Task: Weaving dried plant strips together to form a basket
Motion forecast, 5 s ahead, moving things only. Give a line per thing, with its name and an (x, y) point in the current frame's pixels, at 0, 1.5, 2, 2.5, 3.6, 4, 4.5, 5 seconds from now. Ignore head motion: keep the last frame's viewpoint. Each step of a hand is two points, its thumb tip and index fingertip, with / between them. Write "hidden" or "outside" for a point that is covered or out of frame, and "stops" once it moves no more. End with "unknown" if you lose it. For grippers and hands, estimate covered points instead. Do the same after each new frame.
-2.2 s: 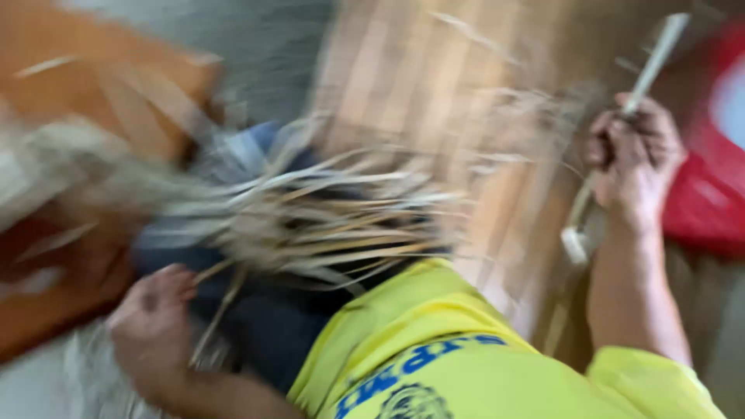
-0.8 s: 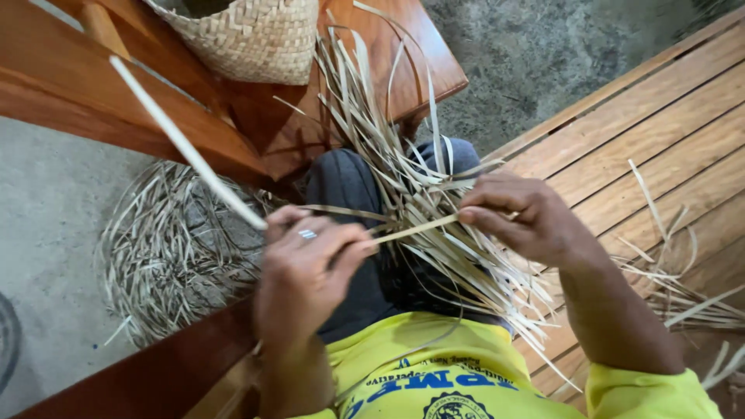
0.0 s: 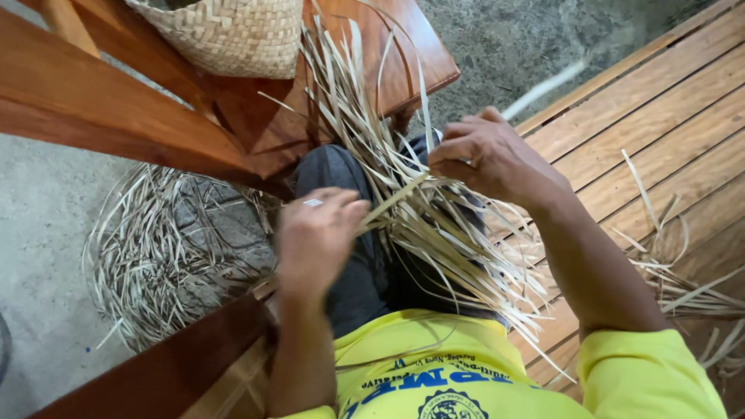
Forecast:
partly woven basket with loose strip ends: (413, 212) (424, 208) (419, 208) (428, 194) (394, 209) (389, 207) (388, 204) (398, 203)
single long dried plant strip: (402, 196) (478, 138) (468, 152) (424, 156) (400, 204) (395, 196) (392, 197) (401, 195)
left hand: (361, 205)/(357, 200) (389, 201)/(388, 203) (399, 199)/(393, 201) (387, 193)/(378, 197) (400, 199)/(396, 199) (395, 203)/(397, 195) (389, 198)/(393, 191) (400, 199)/(403, 193)

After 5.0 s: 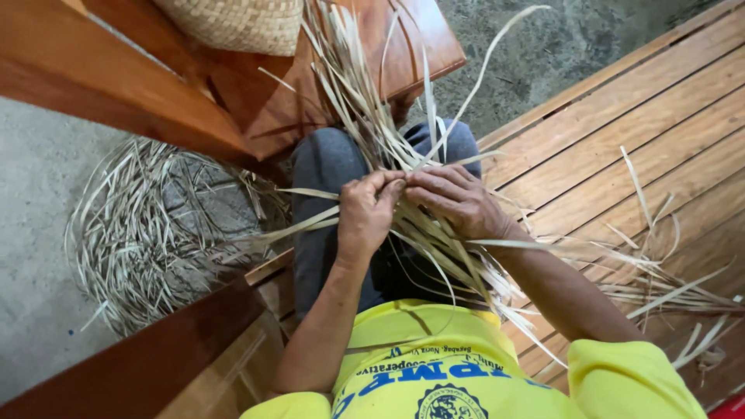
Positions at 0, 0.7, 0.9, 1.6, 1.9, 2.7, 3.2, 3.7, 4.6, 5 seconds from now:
partly woven basket with loose strip ends: (407, 184) (406, 186) (406, 186) (412, 184) (415, 187) (421, 182) (428, 169) (406, 189) stops
left hand: (405, 181)/(409, 175) (397, 181)/(396, 178) (397, 179)/(400, 170) (391, 169)/(392, 173) (392, 172)/(388, 173) (292, 130)/(300, 124) (398, 201)/(408, 192) (356, 208)/(359, 201) (395, 166)/(395, 160) (402, 175)/(392, 170)
right hand: (423, 208)/(408, 195) (401, 166)/(415, 154) (408, 169)/(422, 169) (407, 219)/(412, 220) (415, 258)/(423, 258) (426, 206)/(431, 141) (444, 186)/(429, 135) (425, 198)/(423, 158) (408, 205)/(421, 181) (407, 192)/(413, 186)

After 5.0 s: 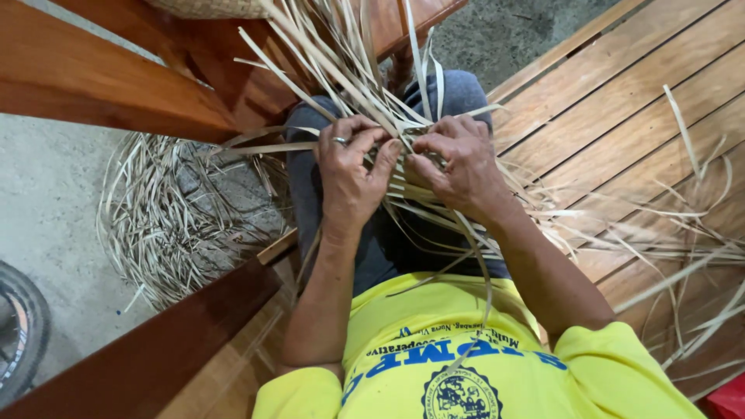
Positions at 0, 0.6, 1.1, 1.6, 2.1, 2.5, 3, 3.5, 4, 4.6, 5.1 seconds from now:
partly woven basket with loose strip ends: (404, 151) (406, 155) (400, 154) (405, 154) (396, 151) (399, 152) (413, 168) (410, 176) (411, 149) (423, 154) (423, 147)
left hand: (398, 142)/(387, 137) (397, 161)/(401, 154) (380, 151)/(374, 155) (362, 154)/(352, 160) (376, 148)/(362, 160) (378, 158)/(371, 165) (386, 169)/(378, 170) (382, 189)/(376, 187) (390, 185)/(384, 187) (401, 185)/(402, 177) (406, 175)/(404, 176)
right hand: (407, 160)/(414, 153) (393, 186)/(403, 182) (387, 183)/(395, 180) (467, 125)/(447, 131) (376, 187)/(366, 165) (377, 185)/(383, 183) (447, 217)/(449, 218) (415, 231)/(435, 133) (479, 157)/(464, 125) (495, 191)/(492, 158) (426, 185)/(433, 179)

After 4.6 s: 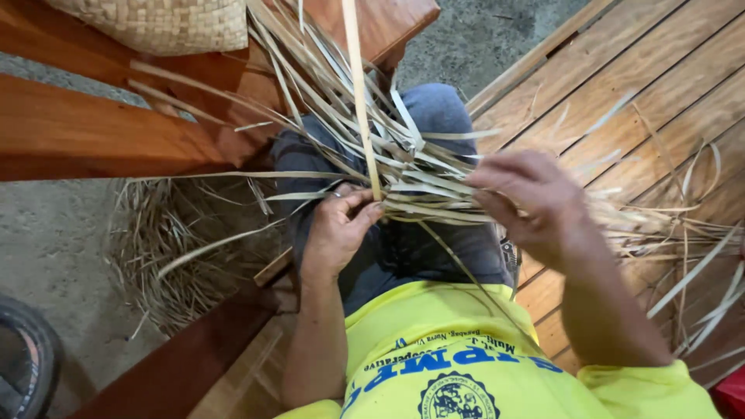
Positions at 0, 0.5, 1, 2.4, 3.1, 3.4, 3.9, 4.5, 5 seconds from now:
partly woven basket with loose strip ends: (402, 172) (400, 166) (403, 166) (400, 166) (402, 166) (405, 162) (400, 159) (395, 142) (398, 162)
left hand: (382, 205)/(383, 196) (386, 195)/(384, 196) (391, 191)/(386, 190) (389, 189)/(391, 192) (395, 193)/(387, 188) (391, 197)/(385, 191) (385, 195)/(384, 186) (307, 176)/(320, 178) (235, 223)/(237, 224)
right hand: (470, 209)/(463, 177) (406, 204)/(412, 198) (405, 198)/(409, 191) (417, 177)/(420, 173) (406, 206)/(405, 201) (369, 228)/(367, 221) (389, 194)/(396, 182) (394, 184)/(396, 168) (395, 180)/(400, 177)

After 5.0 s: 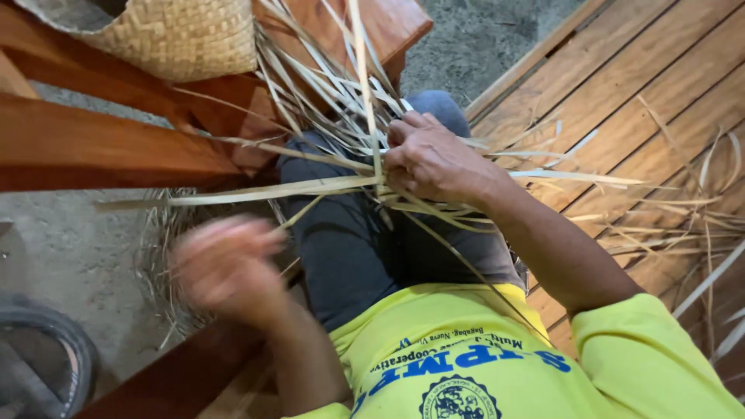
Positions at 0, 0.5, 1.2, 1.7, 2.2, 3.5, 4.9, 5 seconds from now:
left hand: (238, 220)/(240, 221) (381, 192)/(371, 177) (375, 195)/(381, 190) (380, 195)/(384, 189) (385, 194)/(387, 191) (385, 191)/(387, 183) (373, 181)/(368, 172) (372, 184)/(365, 156)
right hand: (391, 181)/(396, 177) (387, 181)/(394, 180) (378, 197)/(386, 190) (389, 226)/(388, 218) (399, 210)/(406, 205) (396, 182)/(395, 170) (388, 185)/(380, 182) (389, 186)/(379, 184)

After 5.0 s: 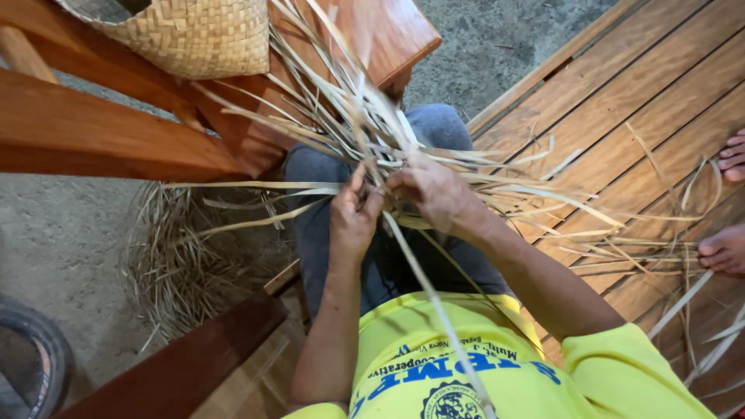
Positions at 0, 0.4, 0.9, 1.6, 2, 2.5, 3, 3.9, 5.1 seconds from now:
left hand: (378, 190)/(373, 163) (343, 226)/(355, 227) (381, 195)/(373, 194) (380, 196)/(375, 193) (377, 201)/(377, 196) (378, 200)/(380, 193) (382, 200)/(383, 199) (384, 203)/(383, 195) (387, 190)/(387, 183)
right hand: (396, 193)/(387, 191) (394, 192)/(386, 190) (396, 196)/(388, 179) (425, 153)/(410, 128) (391, 195)/(383, 186) (378, 201)/(382, 195) (410, 224)/(390, 207) (381, 191)/(386, 187) (389, 198)/(393, 189)

